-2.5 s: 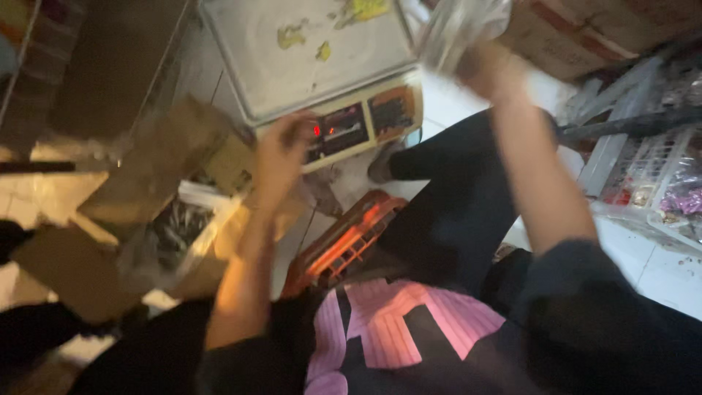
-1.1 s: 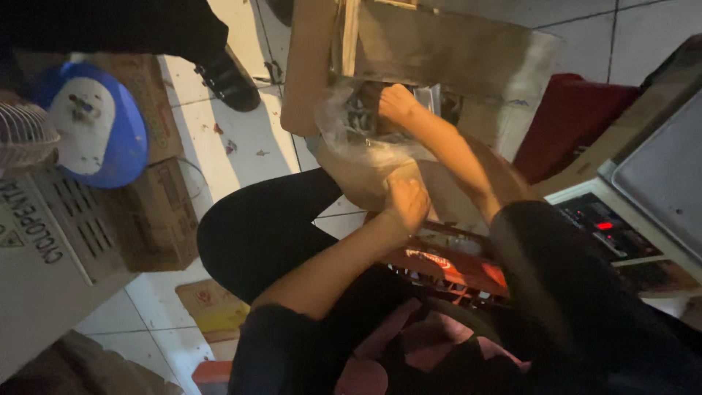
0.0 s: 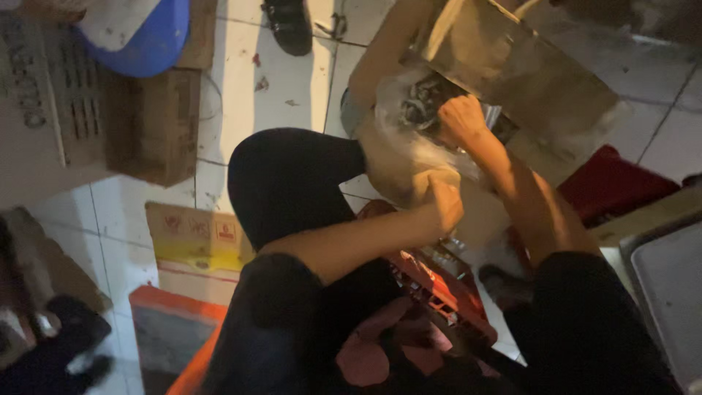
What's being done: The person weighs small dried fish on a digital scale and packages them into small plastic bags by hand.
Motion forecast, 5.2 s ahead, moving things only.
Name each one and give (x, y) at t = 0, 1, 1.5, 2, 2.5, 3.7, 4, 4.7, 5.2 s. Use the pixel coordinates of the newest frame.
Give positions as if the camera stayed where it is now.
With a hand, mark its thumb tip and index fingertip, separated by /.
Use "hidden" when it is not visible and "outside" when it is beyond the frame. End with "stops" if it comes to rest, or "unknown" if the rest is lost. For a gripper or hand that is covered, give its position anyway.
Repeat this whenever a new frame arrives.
handful of small dried fish: hidden hidden (443, 115) (543, 123) outside outside stops
left hand: (453, 215)/(449, 204) (452, 209)/(448, 202) (451, 212)/(448, 207) (459, 218)/(455, 210) (458, 234)/(461, 224) (452, 136)/(451, 123) (464, 124)/(460, 105) (578, 197)/(572, 183) (555, 212)/(564, 192)
right hand: (449, 128)/(452, 124) (438, 131)/(438, 126) (444, 126)/(441, 117) (551, 123)/(546, 117) outside (444, 229)/(474, 209) (441, 224)/(467, 200) (448, 264)/(467, 246) (444, 269)/(446, 258)

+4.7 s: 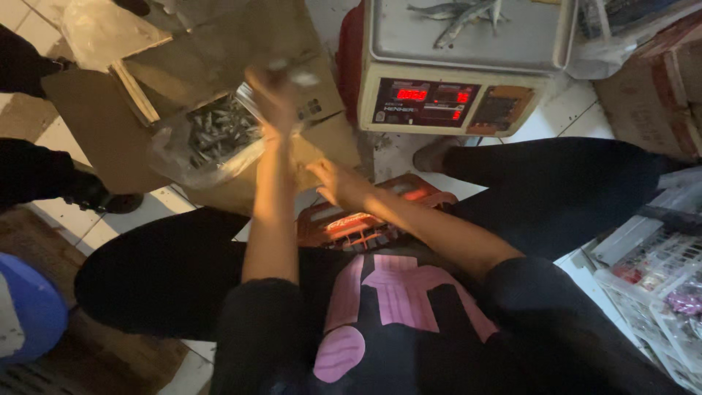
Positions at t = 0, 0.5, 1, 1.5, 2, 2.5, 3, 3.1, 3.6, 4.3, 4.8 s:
small clear plastic bag: hidden hidden hidden hidden hidden hidden hidden hidden hidden (205, 108) (317, 112)
left hand: (288, 69)/(276, 69) (299, 90)/(287, 76) (243, 136)/(236, 142) (224, 136)/(220, 134) (238, 126)/(241, 117) (253, 101)/(251, 95) (292, 54)/(277, 46) (281, 85)/(262, 78) (249, 106)/(228, 120) (199, 81)/(188, 85) (307, 110)/(306, 89)
right hand: (321, 191)/(309, 169) (322, 197)/(315, 191) (318, 190)/(312, 183) (320, 193)/(313, 185) (310, 183)/(302, 177) (312, 175)/(305, 168) (329, 173)/(322, 168) (328, 180)/(322, 175) (325, 183)/(317, 178) (454, 84)/(454, 55) (331, 138)/(322, 107)

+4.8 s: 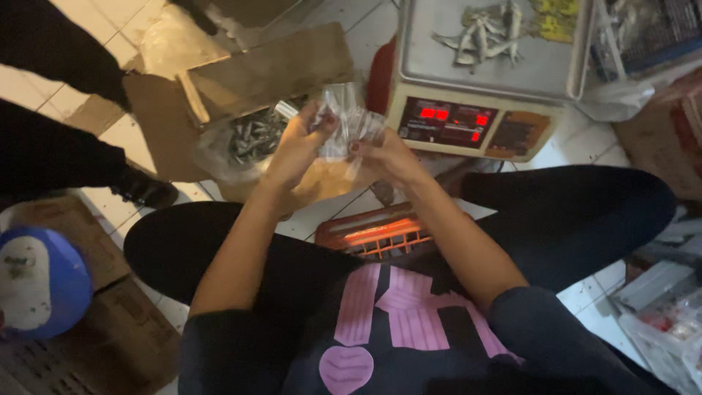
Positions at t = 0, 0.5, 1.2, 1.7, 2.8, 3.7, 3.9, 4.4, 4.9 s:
small clear plastic bag: (344, 123) (354, 117) (359, 135) (355, 136) (349, 129) (340, 118) (377, 137) stops
left hand: (336, 118)/(337, 102) (309, 103)/(316, 99) (361, 138)/(359, 133) (354, 136)/(346, 122) (352, 142)/(349, 123) (341, 129)/(337, 106) (374, 160)/(372, 126) (380, 162)/(378, 139) (371, 160)/(357, 138)
right hand: (354, 147)/(350, 121) (410, 127)/(407, 125) (386, 130)/(379, 134) (374, 149)/(378, 133) (508, 97)/(506, 94) (491, 66)/(500, 50) (392, 151)/(395, 119) (388, 148)/(391, 140) (400, 136)/(390, 137)

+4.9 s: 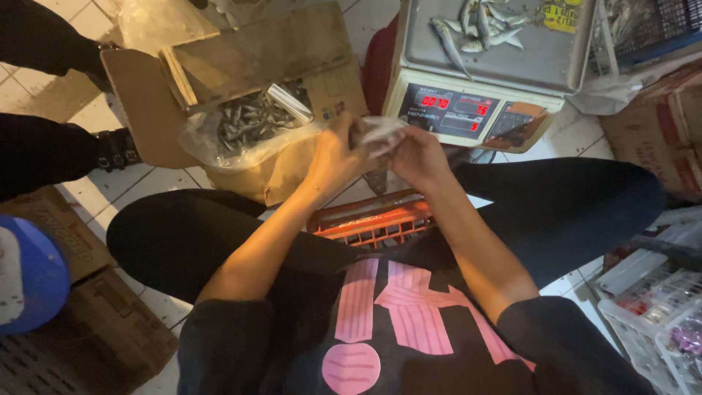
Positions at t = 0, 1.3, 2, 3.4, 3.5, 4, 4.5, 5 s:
small clear plastic bag: (376, 135) (344, 110) (362, 125) (354, 114) (350, 117) (337, 117) (359, 108) (341, 106)
left hand: (370, 155)/(356, 133) (348, 129)/(330, 114) (374, 158)/(381, 138) (334, 123)/(336, 112) (334, 124)/(337, 113) (323, 124)/(330, 107) (345, 125)/(347, 114) (347, 127)/(341, 107)
right hand: (400, 131)/(390, 132) (419, 118)/(425, 109) (387, 137)/(387, 106) (509, 50)/(522, 28) (509, 53)/(526, 28) (509, 52)/(524, 38) (507, 83)/(513, 89) (428, 109)/(429, 109)

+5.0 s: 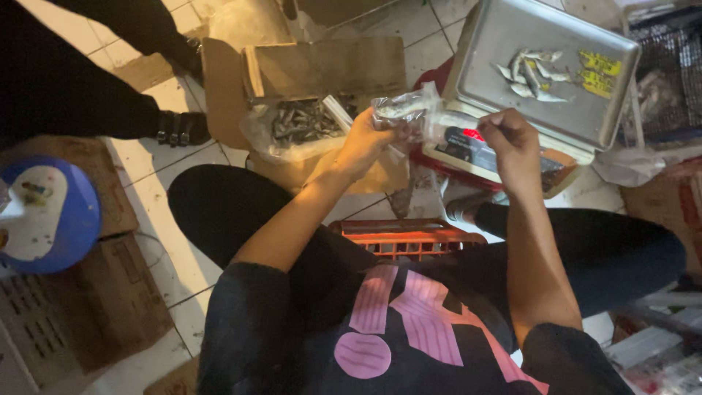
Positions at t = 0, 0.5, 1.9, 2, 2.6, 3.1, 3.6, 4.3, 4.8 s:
small clear plastic bag: (406, 114) (412, 128) (396, 131) (396, 129) (404, 132) (414, 139) (410, 135) (410, 121) (414, 120)
left hand: (406, 134)/(406, 115) (409, 145)/(419, 130) (386, 121)/(397, 117) (386, 119)/(396, 116) (389, 118)/(404, 120) (401, 127)/(408, 133) (398, 122)/(407, 126) (391, 109)/(405, 109) (397, 105)/(412, 108)
right hand: (487, 133)/(488, 133) (453, 141)/(454, 134) (556, 112)/(559, 103) (559, 118)/(561, 114) (505, 141)/(506, 137) (463, 150)/(469, 144) (487, 130)/(494, 122) (556, 100)/(559, 104) (469, 114)/(476, 115)

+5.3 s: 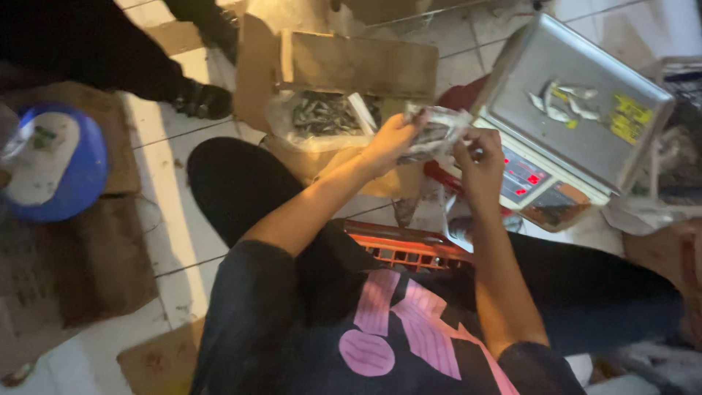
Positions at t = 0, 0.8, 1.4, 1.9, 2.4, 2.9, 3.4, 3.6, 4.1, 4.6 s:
small clear plastic bag: (435, 132) (429, 128) (429, 127) (439, 135) (438, 140) (433, 133) (440, 130) (443, 133) (443, 136) (446, 146)
left hand: (424, 113)/(436, 120) (416, 107)/(436, 114) (415, 108)/(437, 117) (420, 111)/(441, 120) (420, 116)/(438, 127) (424, 116)/(440, 120) (426, 112)/(440, 114) (431, 111)/(448, 117) (430, 114)/(443, 123) (437, 124)/(449, 129)
right hand: (454, 143)/(457, 138) (485, 144)/(488, 138) (545, 146)/(556, 142) (507, 136)/(505, 141) (476, 144)/(481, 146) (577, 108)/(580, 105) (556, 126)/(559, 124) (532, 149)/(538, 148) (490, 153)/(492, 150) (477, 149)/(485, 147)

